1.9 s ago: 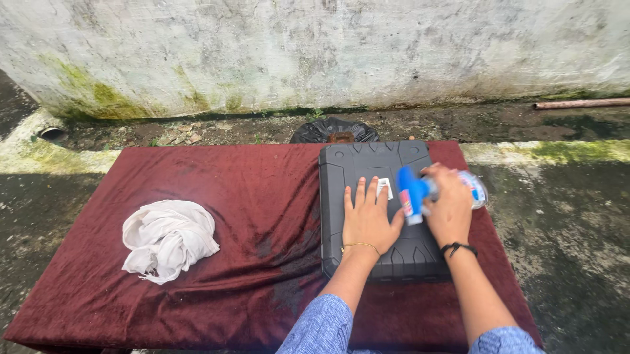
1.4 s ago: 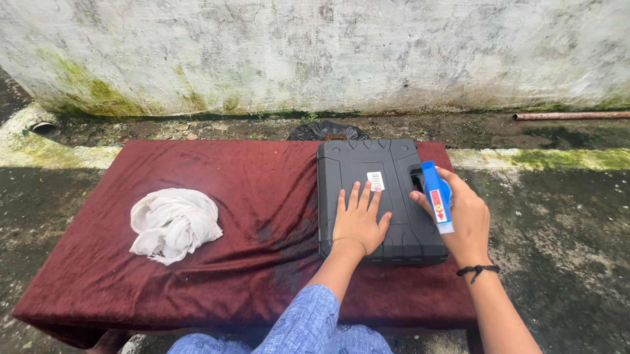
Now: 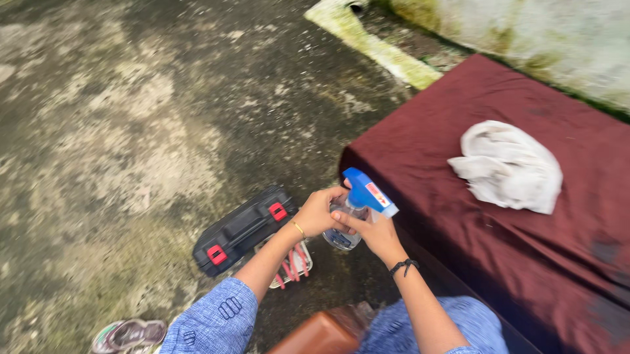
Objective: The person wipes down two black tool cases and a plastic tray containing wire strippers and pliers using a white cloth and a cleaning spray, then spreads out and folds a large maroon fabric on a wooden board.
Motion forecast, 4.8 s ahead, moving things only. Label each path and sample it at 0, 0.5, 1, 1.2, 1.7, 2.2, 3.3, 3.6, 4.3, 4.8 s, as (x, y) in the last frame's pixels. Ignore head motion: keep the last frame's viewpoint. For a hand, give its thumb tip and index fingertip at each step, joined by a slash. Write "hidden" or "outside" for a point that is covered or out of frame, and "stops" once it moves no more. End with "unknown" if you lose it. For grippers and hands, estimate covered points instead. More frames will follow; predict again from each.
clear spray bottle with blue nozzle: (352, 213) (287, 234) (269, 285) (269, 289) (258, 293) stops
left hand: (351, 232)/(353, 201) (292, 248)/(291, 231) (276, 300)/(279, 283) (278, 291)/(282, 285) (259, 322)/(253, 287) (243, 248)/(229, 222) (555, 225)/(581, 185) outside outside outside
right hand: (336, 216)/(348, 183) (312, 245)/(323, 208) (322, 246)/(328, 215) (325, 248)/(329, 217) (328, 250)/(328, 220) (332, 250)/(335, 222) outside outside outside outside

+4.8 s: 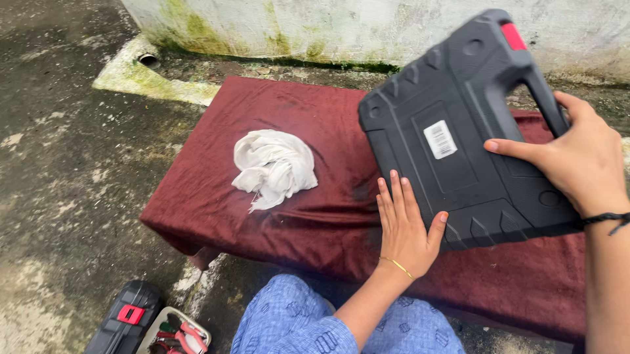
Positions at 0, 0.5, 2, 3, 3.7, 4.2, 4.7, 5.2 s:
black tool case with barcode sticker: (468, 143) (375, 200) outside (159, 276) (198, 297) (165, 290) stops
white cloth: (274, 167) (274, 167) (274, 167) (274, 167) (274, 167) (274, 167) (286, 181) (330, 188)
large maroon fabric: (359, 192) (359, 192) (359, 192) (359, 192) (359, 192) (359, 192) (359, 192) (372, 189)
left hand: (445, 215)/(401, 178) (375, 143)/(319, 69) (145, 247)/(88, 236) (163, 264)/(167, 266) (202, 289)/(204, 277) (154, 265)/(146, 247) (241, 227)/(234, 214) (253, 221)/(254, 214)
right hand: (492, 149)/(558, 99) (390, 187)/(423, 105) (204, 290)/(136, 207) (194, 338)/(165, 301) (208, 324)/(180, 293) (196, 251)/(197, 225) (308, 185)/(305, 166) unknown

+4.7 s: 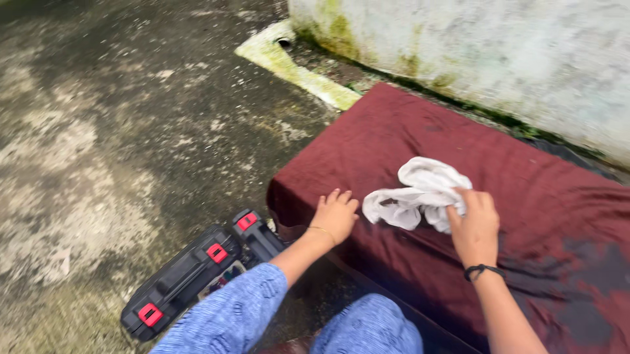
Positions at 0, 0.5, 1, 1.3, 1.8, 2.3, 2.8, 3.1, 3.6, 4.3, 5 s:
white cloth: (425, 195) (552, 261) (623, 298) stops
large maroon fabric: (502, 216) (517, 239) (523, 243) (507, 236) (506, 246) (507, 248) (512, 246) (511, 244) (488, 228) (486, 228) (519, 226)
left hand: (356, 217)/(353, 203) (372, 217)/(373, 210) (407, 222)/(392, 187) (420, 208)/(404, 168) (431, 205)/(429, 189) (415, 192)/(405, 194) (392, 181)/(374, 174) (328, 170)/(324, 163) (429, 177)/(434, 172) (362, 196)/(354, 185) (473, 249)/(490, 231)

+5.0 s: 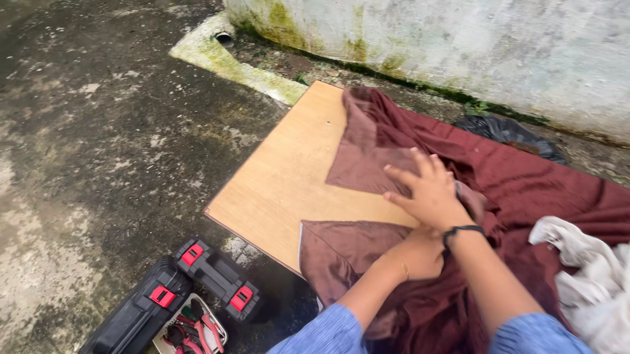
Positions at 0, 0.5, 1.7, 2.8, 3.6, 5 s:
white cloth: (593, 278) (593, 278) (593, 278) (593, 278) (593, 278) (564, 258)
large maroon fabric: (482, 226) (467, 201) (487, 208) (486, 211) (484, 218) (528, 263)
left hand: (439, 255)/(454, 233) (354, 182)/(349, 160) (367, 180)/(359, 157) (368, 180)/(360, 156) (365, 189)/(357, 166) (455, 279)/(446, 224)
right hand: (390, 199)/(391, 170) (392, 155)/(405, 134) (429, 149)/(416, 134) (445, 147)/(451, 148) (396, 168)/(409, 171) (572, 305)/(588, 305)

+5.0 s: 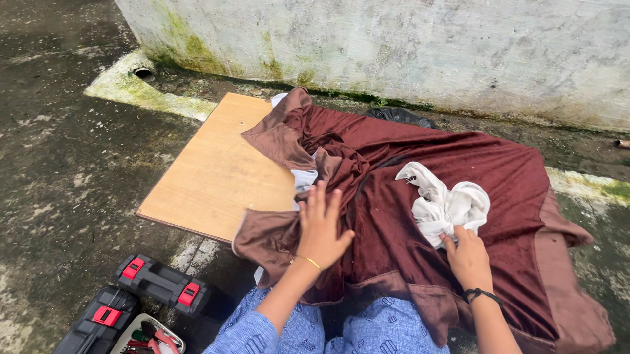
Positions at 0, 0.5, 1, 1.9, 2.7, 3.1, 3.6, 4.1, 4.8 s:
white cloth: (448, 206) (350, 205) (196, 168) (199, 179) stops
large maroon fabric: (404, 211) (404, 211) (404, 211) (403, 213) (400, 178) (396, 188) stops
left hand: (350, 235)/(334, 192) (339, 220)/(338, 188) (229, 176)/(204, 151) (319, 275)/(331, 208) (352, 190)/(331, 171) (358, 239)/(349, 211) (360, 255)/(354, 231) (362, 264)/(357, 237) (403, 219)/(395, 200)
right hand: (443, 235)/(455, 232) (360, 222)/(367, 200) (449, 246)/(471, 228) (413, 266)/(431, 240) (440, 185)/(445, 170) (406, 234)/(415, 222) (362, 235)/(410, 213) (368, 237)/(399, 216) (383, 250)/(406, 240)

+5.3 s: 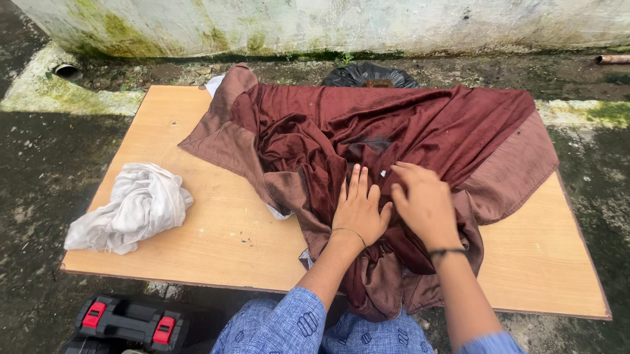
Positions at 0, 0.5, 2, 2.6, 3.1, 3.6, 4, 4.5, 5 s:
left hand: (389, 206)/(374, 189) (389, 202)/(375, 170) (386, 209)/(386, 184) (386, 215)/(380, 203) (387, 217)/(382, 204) (384, 217)/(380, 215) (384, 223)/(378, 221) (286, 172)/(257, 148) (307, 142)/(292, 122)
right hand: (396, 187)/(398, 171) (392, 193)/(394, 181) (401, 202)/(403, 196) (401, 210)/(399, 198) (403, 213)/(400, 198) (403, 213)/(393, 208) (412, 215)/(407, 217) (408, 204)/(416, 181) (407, 165)/(408, 140)

